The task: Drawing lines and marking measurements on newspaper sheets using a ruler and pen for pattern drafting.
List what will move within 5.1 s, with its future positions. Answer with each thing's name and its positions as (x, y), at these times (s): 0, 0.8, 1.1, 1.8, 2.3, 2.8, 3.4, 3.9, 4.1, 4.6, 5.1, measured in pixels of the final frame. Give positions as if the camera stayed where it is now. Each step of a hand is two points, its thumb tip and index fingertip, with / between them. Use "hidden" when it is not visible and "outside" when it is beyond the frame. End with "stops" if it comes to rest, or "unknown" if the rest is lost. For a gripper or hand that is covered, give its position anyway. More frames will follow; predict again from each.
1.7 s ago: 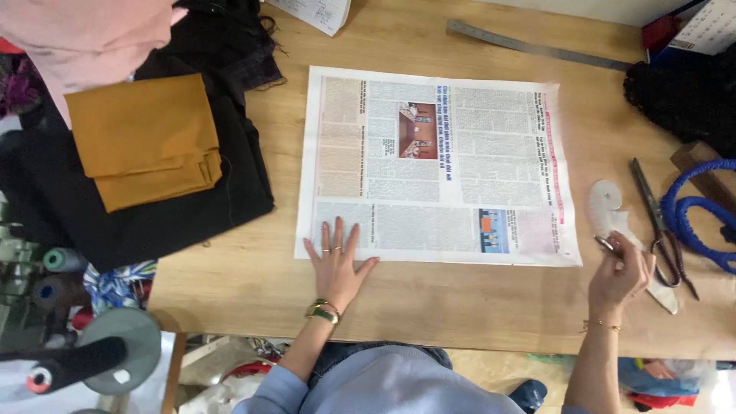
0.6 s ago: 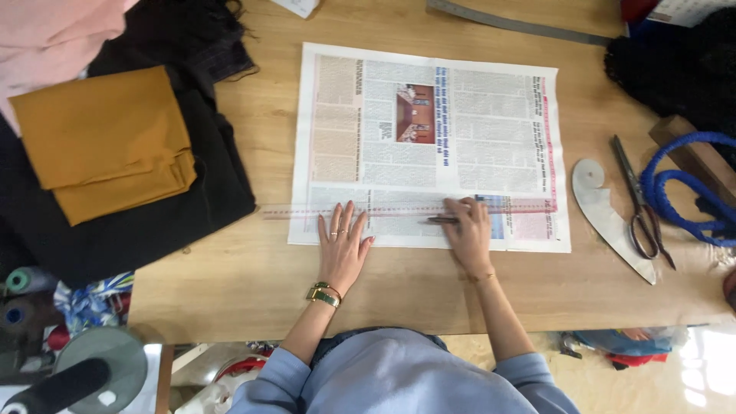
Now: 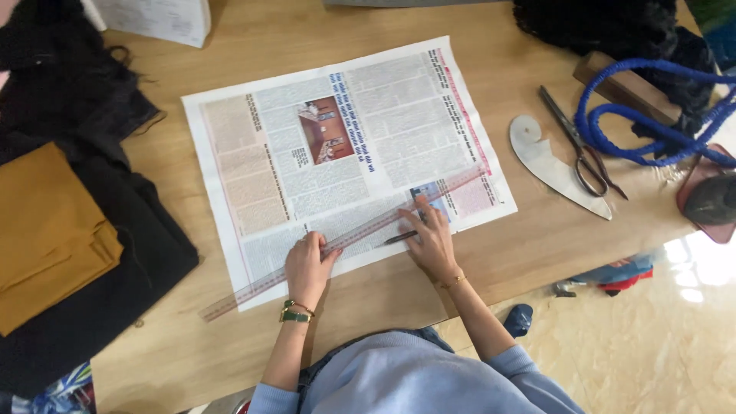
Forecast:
clear plastic ruler with red markings: (348, 240) (366, 231) (356, 236) (344, 236) (361, 220) (363, 118) (474, 160) (469, 146) (470, 147) (468, 143) (471, 138)
dark pen: (400, 238) (517, 196) (522, 194) (528, 202) (540, 195) (436, 251) (500, 248) (494, 221) (503, 241) (496, 239) (521, 223)
left hand: (340, 254)/(323, 248) (355, 246)/(336, 239) (350, 247)/(332, 240) (336, 243)/(324, 239) (345, 238)/(337, 233) (421, 200)/(412, 198) (385, 221)/(380, 194) (398, 211)/(387, 187) (439, 184)/(433, 160) (474, 158)/(465, 126) (478, 158)/(464, 125)
right hand: (398, 227)/(399, 210) (499, 204)/(515, 203) (503, 206)/(513, 204) (515, 208)/(529, 199) (523, 203)/(537, 195) (416, 253)/(435, 214) (489, 247)/(509, 228) (488, 227)/(506, 209) (496, 247)/(512, 232) (493, 241)/(506, 226) (513, 231)/(535, 210)

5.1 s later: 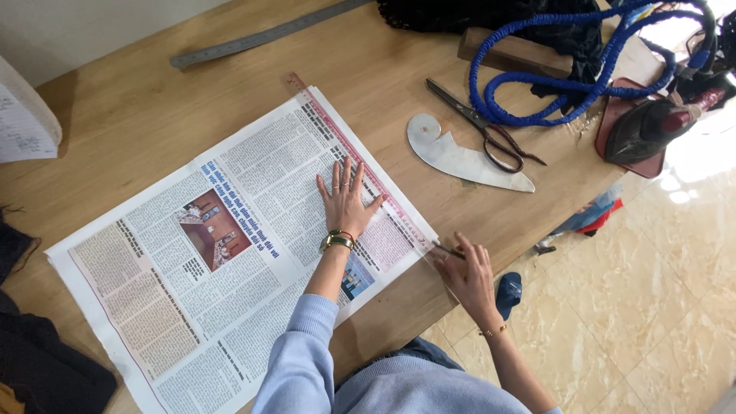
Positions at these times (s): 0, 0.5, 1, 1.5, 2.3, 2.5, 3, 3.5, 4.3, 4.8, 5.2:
dark pen: (449, 251) (485, 236) (481, 250) (458, 267) (456, 266) (456, 266) (454, 266) (455, 265) (459, 250) (348, 101) (352, 105)
right hand: (444, 261)/(456, 233) (473, 254)/(467, 244) (484, 252)/(475, 241) (437, 278)/(446, 278) (438, 276)/(442, 274) (438, 277)/(442, 275) (437, 276)/(441, 272) (438, 274)/(441, 270) (456, 245)/(448, 243) (339, 99)/(337, 103) (338, 103)/(342, 111)

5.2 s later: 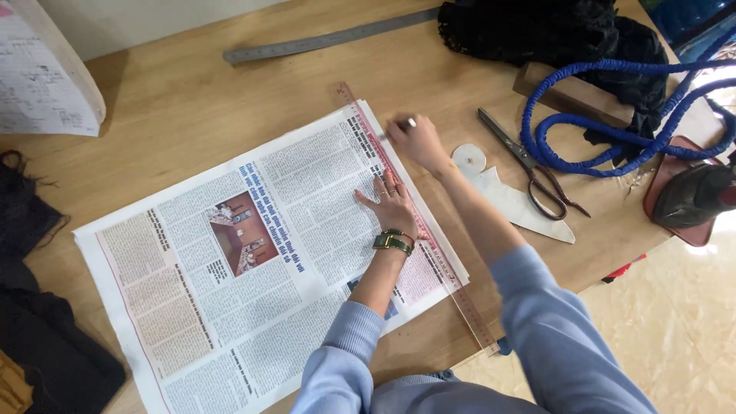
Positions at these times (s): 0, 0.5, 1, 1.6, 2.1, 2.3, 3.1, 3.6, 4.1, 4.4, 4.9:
clear plastic ruler with red markings: (412, 210) (409, 211) (413, 217) (412, 215) (408, 209) (410, 214) (312, 227) (269, 335) (310, 363) (311, 357) (310, 356)
dark pen: (398, 129) (488, 258) (395, 123) (450, 218) (517, 308) (493, 329) (381, 391) (443, 350) (454, 331) stops
left hand: (419, 238)/(399, 187) (416, 238)/(399, 185) (426, 239)/(397, 182) (423, 236)/(397, 183) (417, 239)/(395, 179) (422, 237)/(412, 197) (323, 287)/(339, 267) (223, 381)/(215, 397) (289, 373)/(271, 369) (290, 375)/(265, 354) (288, 377)/(265, 352)
right hand: (384, 125)/(387, 134) (481, 251)/(479, 264) (387, 121)/(385, 119) (439, 218)/(435, 216) (515, 298)/(508, 298) (484, 333)/(481, 310) (377, 391)/(373, 386) (402, 336)/(422, 311) (419, 317)/(432, 293) stops

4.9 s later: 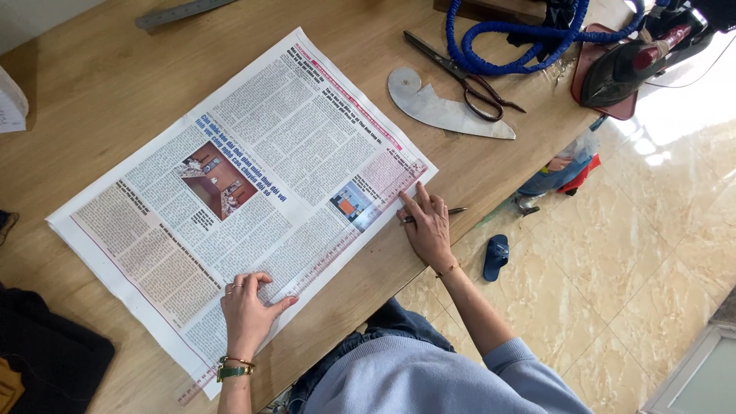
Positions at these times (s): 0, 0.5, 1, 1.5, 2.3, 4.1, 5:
clear plastic ruler with red markings: (311, 274) (310, 274) (321, 268) (322, 267) (313, 274) (277, 330) (291, 258)
dark pen: (434, 215) (433, 217) (441, 213) (440, 212) (402, 238) hidden (364, 218)
newspaper sheet with blue headline and brown photo: (245, 207) (245, 207) (245, 207) (245, 207) (245, 207) (433, 7) (306, 111)
left hand: (295, 299)/(268, 284) (295, 299)/(268, 286) (302, 299)/(279, 285) (306, 293)/(285, 289) (306, 293)/(293, 297) (299, 321)/(277, 322) (342, 296)/(309, 269)
right hand: (401, 214)/(403, 193) (402, 214)/(402, 194) (407, 210)/(406, 193) (407, 207)/(406, 192) (373, 258)/(362, 238) (532, 32)/(545, 32) (333, 232)/(326, 212)

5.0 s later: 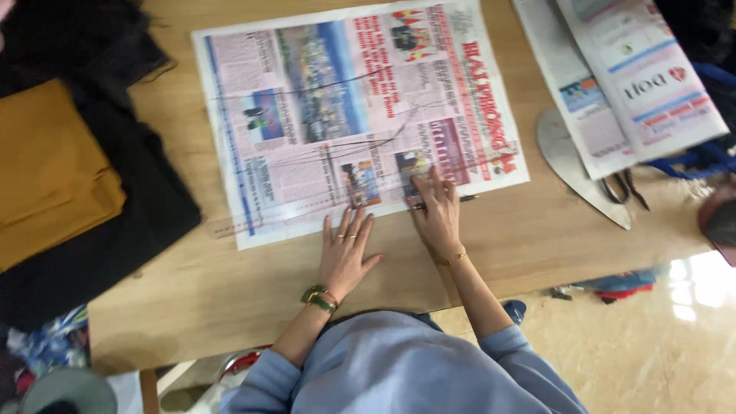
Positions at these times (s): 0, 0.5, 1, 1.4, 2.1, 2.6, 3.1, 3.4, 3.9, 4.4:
clear plastic ruler with red markings: (362, 198) (366, 196) (368, 198) (369, 196) (363, 171) (361, 172) (356, 173) (360, 172) (358, 176) (362, 172)
dark pen: (444, 202) (441, 207) (443, 212) (442, 200) (436, 171) (434, 170) (435, 168) (441, 165) (443, 166) (448, 166)
left hand: (384, 256)/(372, 216) (381, 259)/(368, 218) (379, 259)/(373, 220) (375, 259)/(370, 224) (377, 259)/(371, 225) (377, 258)/(371, 224) (354, 205)/(330, 177) stops
right hand: (409, 198)/(414, 178) (403, 202)/(407, 183) (410, 201)/(412, 186) (400, 199)/(416, 181) (393, 173)/(406, 155) (393, 174)/(402, 157) (396, 170)/(406, 154) (398, 168)/(411, 150) (399, 167)/(411, 149) (414, 165)/(422, 145)

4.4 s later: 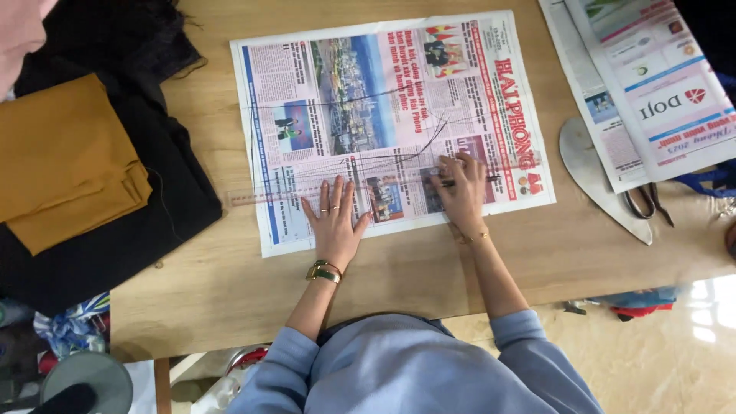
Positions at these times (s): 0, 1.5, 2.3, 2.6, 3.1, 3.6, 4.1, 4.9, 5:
clear plastic ruler with red markings: (382, 183) (393, 232) (374, 250) (378, 268) (397, 267) (385, 256) (373, 254) (325, 297) (320, 300)
dark pen: (469, 181) (644, 114) (481, 185) (479, 217) (509, 245) (491, 237) (486, 229) (403, 199) (362, 175)
newspaper sheet with blue headline and brown photo: (644, 86) (644, 38) (510, 89) (465, 111) (431, 132) (417, 132) (390, 142) (388, 132) (362, 137)
left hand: (370, 213)/(351, 182) (376, 240)/(367, 214) (370, 254)/(364, 237) (378, 270)/(375, 255) (380, 261)/(374, 254) (366, 245)/(375, 230) (350, 245)/(356, 237) (334, 284)/(331, 283) (325, 289)/(322, 288)
right hand: (434, 178)/(444, 159) (611, 107)/(617, 90) (448, 192)/(437, 188) (451, 221)/(440, 223) (481, 249)/(469, 234) (453, 252)/(447, 234) (447, 247)/(444, 230) (393, 198)/(391, 155) (348, 179)/(345, 136)

